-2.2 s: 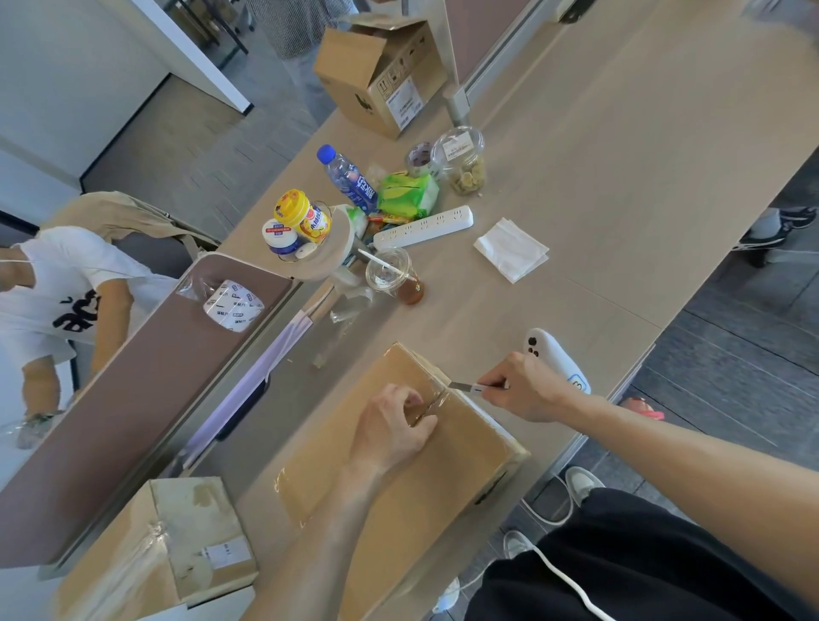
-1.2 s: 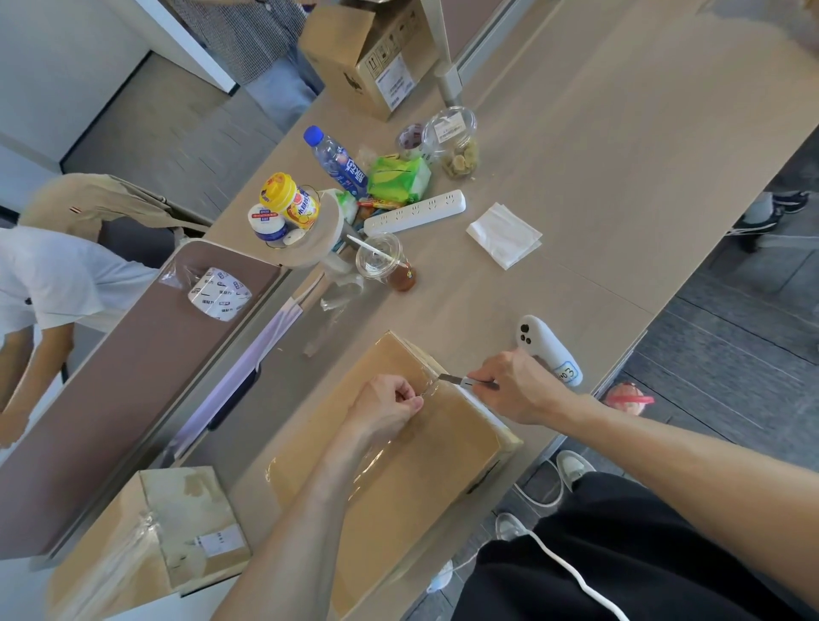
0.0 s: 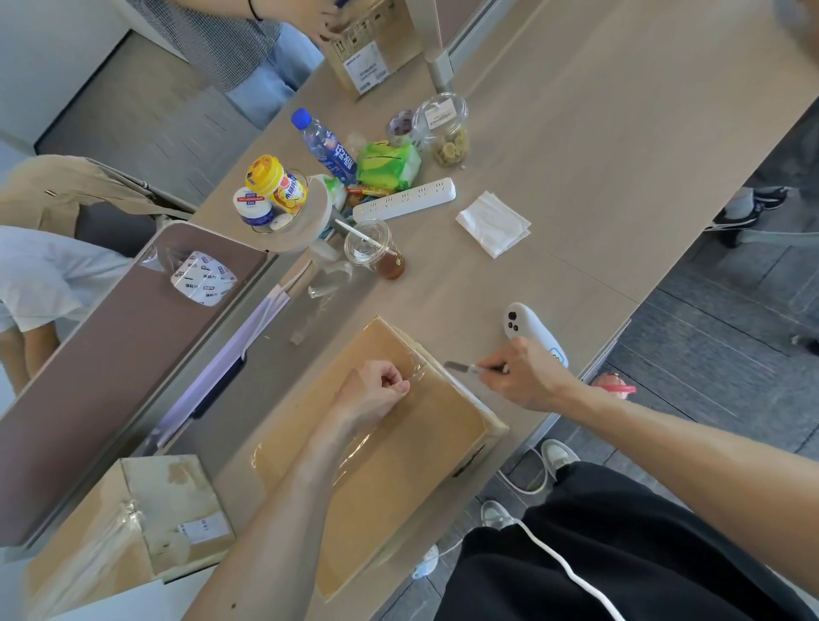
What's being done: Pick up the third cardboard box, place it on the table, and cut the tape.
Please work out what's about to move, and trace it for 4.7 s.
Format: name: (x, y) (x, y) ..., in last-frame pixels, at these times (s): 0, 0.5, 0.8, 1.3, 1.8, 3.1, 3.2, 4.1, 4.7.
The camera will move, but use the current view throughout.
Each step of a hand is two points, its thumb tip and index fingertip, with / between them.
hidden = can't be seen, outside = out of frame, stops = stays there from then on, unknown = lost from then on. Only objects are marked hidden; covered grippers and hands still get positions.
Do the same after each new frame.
white utility knife: (479, 370) (463, 371) (468, 376) (478, 374) (343, 434) (234, 566) (232, 567) (232, 575) (237, 587)
left hand: (404, 384)/(400, 392) (404, 387)/(400, 395) (405, 386)/(401, 393) (409, 392)/(401, 393) (333, 418)/(343, 425) (271, 532)/(291, 541) (268, 531)/(289, 548) (270, 537)/(283, 574) (276, 547)/(288, 589)
right hand: (485, 368)/(509, 383) (474, 371)/(490, 378) (480, 377)/(504, 381) (486, 370)/(498, 387) (350, 408)/(339, 379) (298, 498)/(291, 457) (299, 498)/(292, 457) (296, 493)/(291, 455) (299, 486)/(295, 456)

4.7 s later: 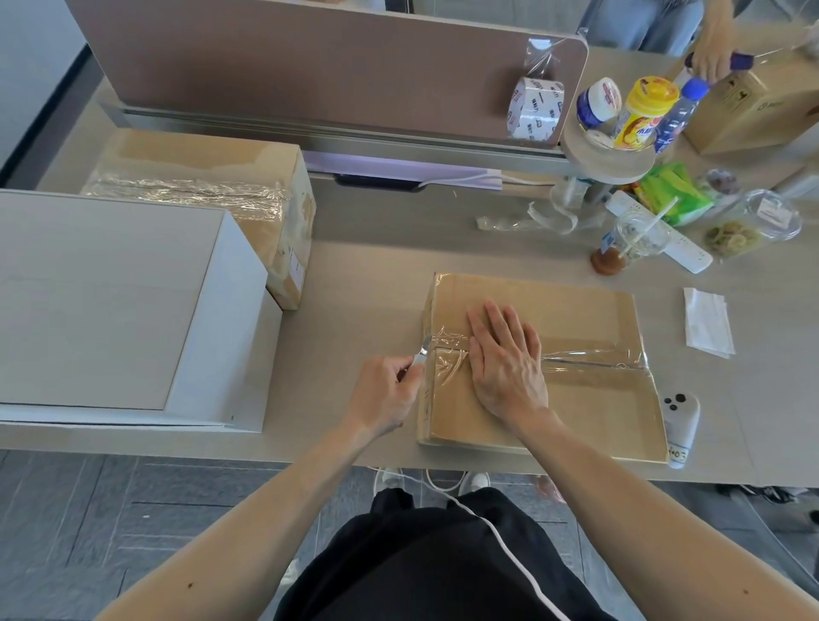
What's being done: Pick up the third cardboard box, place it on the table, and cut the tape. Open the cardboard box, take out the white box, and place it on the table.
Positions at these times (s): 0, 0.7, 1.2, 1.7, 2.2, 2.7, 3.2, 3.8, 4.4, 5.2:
white utility knife: (416, 362) (413, 377) (415, 371) (415, 374) (417, 389) (366, 386) (351, 416) stops
left hand: (420, 360)/(401, 396) (417, 376)/(391, 408) (418, 368)/(393, 397) (421, 371)/(394, 397) (420, 387)/(390, 418) (374, 375)/(370, 396) (360, 411)/(348, 411) (515, 277)/(495, 269) (513, 344)/(536, 293) (520, 334)/(536, 280)
right hand: (477, 339)/(474, 313) (478, 341)/(476, 312) (479, 341)/(476, 312) (478, 340)/(475, 313) (478, 340)/(476, 313) (479, 341)/(476, 312) (480, 341)/(477, 313) (514, 362)/(519, 350) (522, 388)/(534, 349) (583, 401)/(601, 406)

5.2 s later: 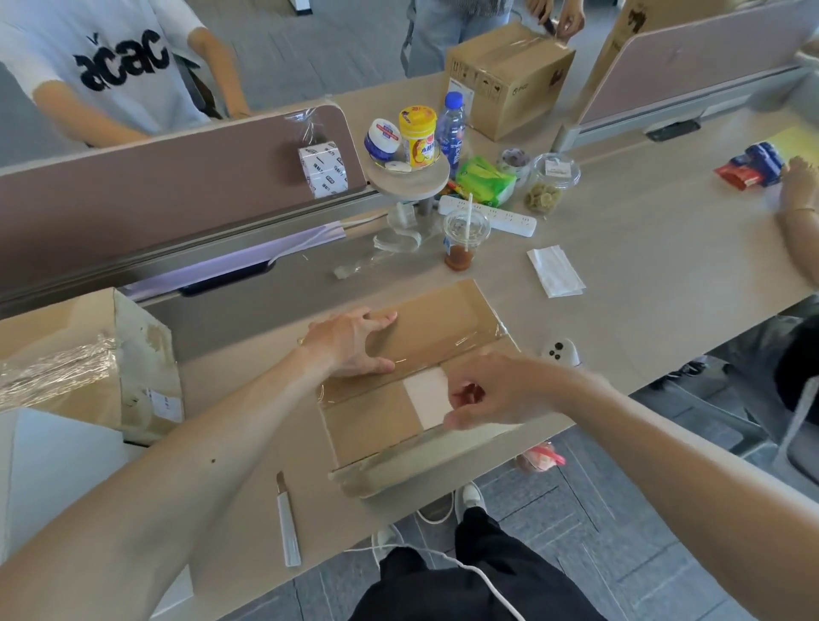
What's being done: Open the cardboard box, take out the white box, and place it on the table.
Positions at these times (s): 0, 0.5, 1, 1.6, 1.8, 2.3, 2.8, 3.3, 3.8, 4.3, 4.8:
brown PICO cardboard box: (425, 388) (439, 417) (437, 414) (438, 412) (439, 412) (437, 398) (434, 407) (458, 390) (455, 397) (440, 389) (440, 389)
left hand: (396, 367)/(393, 312) (424, 372)/(393, 304) (411, 362)/(395, 303) (392, 358)/(392, 323) (386, 333)/(381, 322) (371, 267)/(355, 235) (407, 347)/(370, 302) (355, 358)/(349, 293) (289, 412)/(291, 365) (353, 410)/(336, 393) (397, 398)/(342, 376)
right hand: (441, 417)/(464, 409) (459, 415)/(487, 386) (454, 401)/(490, 376) (458, 399)/(491, 375) (459, 403)/(491, 379) (463, 399)/(489, 364) (484, 381)/(490, 352) (554, 335)/(543, 317) (563, 320)/(569, 276) (525, 365)/(512, 361) (484, 375)/(486, 346)

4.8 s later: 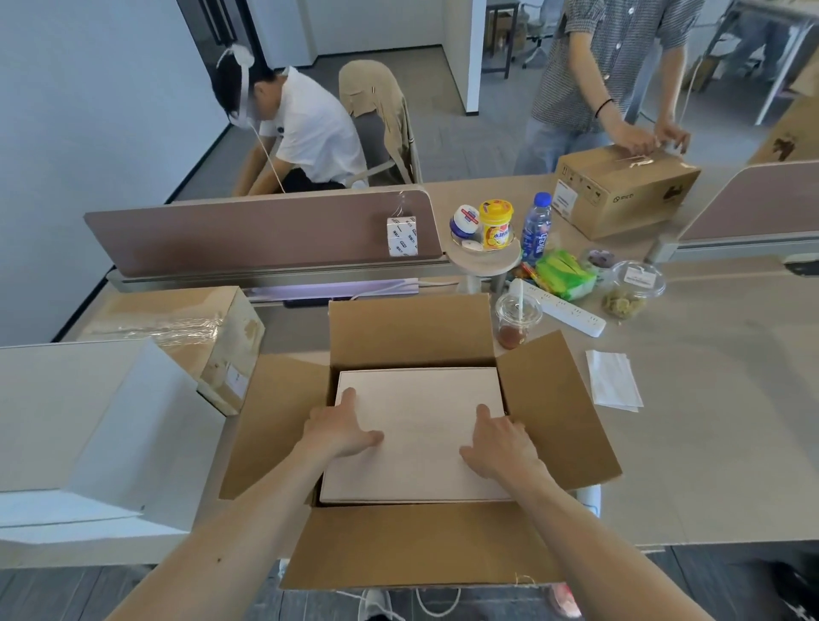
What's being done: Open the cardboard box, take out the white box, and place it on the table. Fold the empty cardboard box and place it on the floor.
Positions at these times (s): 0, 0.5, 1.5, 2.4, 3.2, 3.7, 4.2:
flat white box: (417, 434) (420, 434) (417, 370) (239, 271) (101, 349) (109, 351) (25, 358)
left hand: (384, 432)/(352, 399) (393, 426)/(357, 385) (380, 359)/(336, 321) (117, 241)/(26, 179) outside outside (190, 298)/(191, 269)
right hand: (468, 442)/(482, 417) (455, 441)/(477, 398) (455, 352)/(482, 318) (248, 247)/(284, 181) outside/(25, 308) outside/(30, 313) (239, 318)/(249, 301)

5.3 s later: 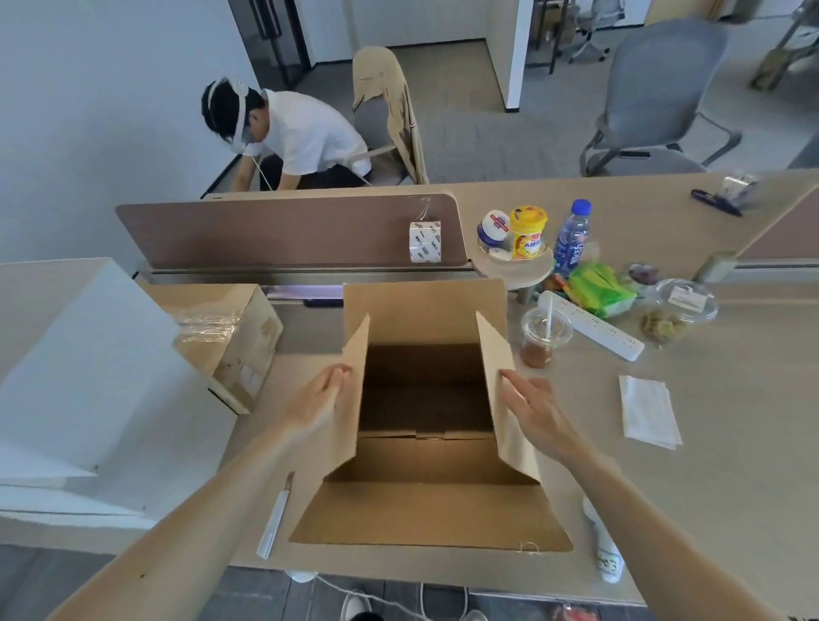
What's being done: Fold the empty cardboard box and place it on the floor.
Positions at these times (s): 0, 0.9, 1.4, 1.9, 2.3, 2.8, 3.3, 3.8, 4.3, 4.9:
brown PICO cardboard box: (429, 416) (430, 423) (428, 346) (426, 404) (425, 418) (426, 432) (428, 444) (428, 466) (432, 461) (440, 464)
left hand: (346, 372)/(350, 371) (353, 418)/(346, 410) (295, 342)/(318, 341) (328, 347)/(330, 324) (334, 351)/(338, 350) (341, 371)/(343, 364) (342, 381)/(347, 374) (340, 396)/(346, 392) (353, 399)/(357, 397) (288, 479)/(276, 485)
right hand: (504, 384)/(499, 374) (508, 438)/(506, 454) (556, 362)/(531, 370) (538, 342)/(527, 327) (512, 349)/(514, 362) (508, 373)/(517, 389) (511, 389)/(523, 406) (513, 410)/(528, 427) (503, 400)/(517, 416) (388, 418)/(393, 388)

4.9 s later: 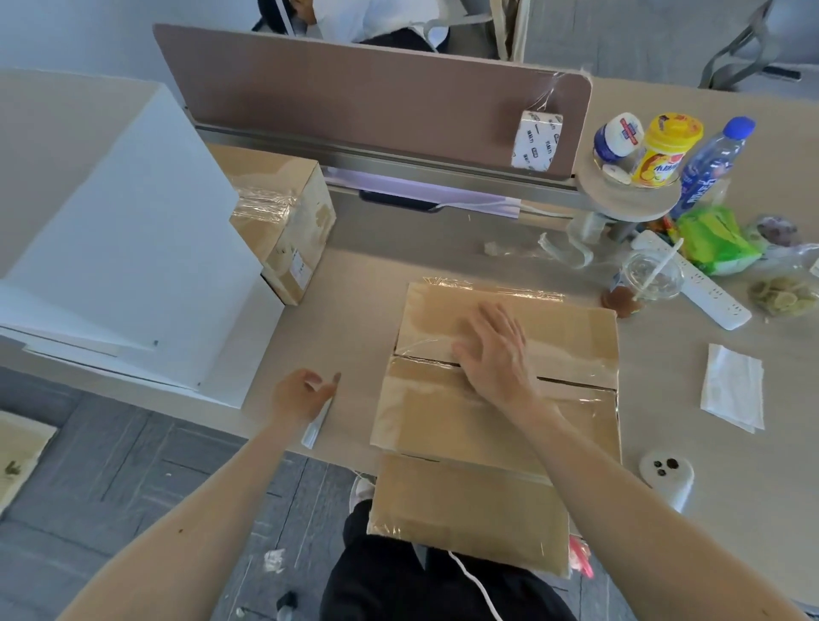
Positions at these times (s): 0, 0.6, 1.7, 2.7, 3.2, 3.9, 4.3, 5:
white utility knife: (319, 414) (324, 404) (448, 375) (438, 379) (438, 381) (523, 397) (538, 401) (614, 414)
left hand: (336, 383)/(322, 386) (333, 395)/(326, 404) (402, 346)/(397, 342) (412, 389)/(406, 333) (410, 390)/(409, 334) (417, 399)/(410, 337) (487, 404)/(470, 335) (502, 406)/(479, 326)
right hand: (458, 346)/(467, 313) (447, 365)/(458, 330) (436, 337)/(427, 349) (426, 365)/(429, 373) (427, 365)/(430, 375) (504, 375)/(528, 380) (521, 373)/(538, 387) (579, 388)/(604, 401)

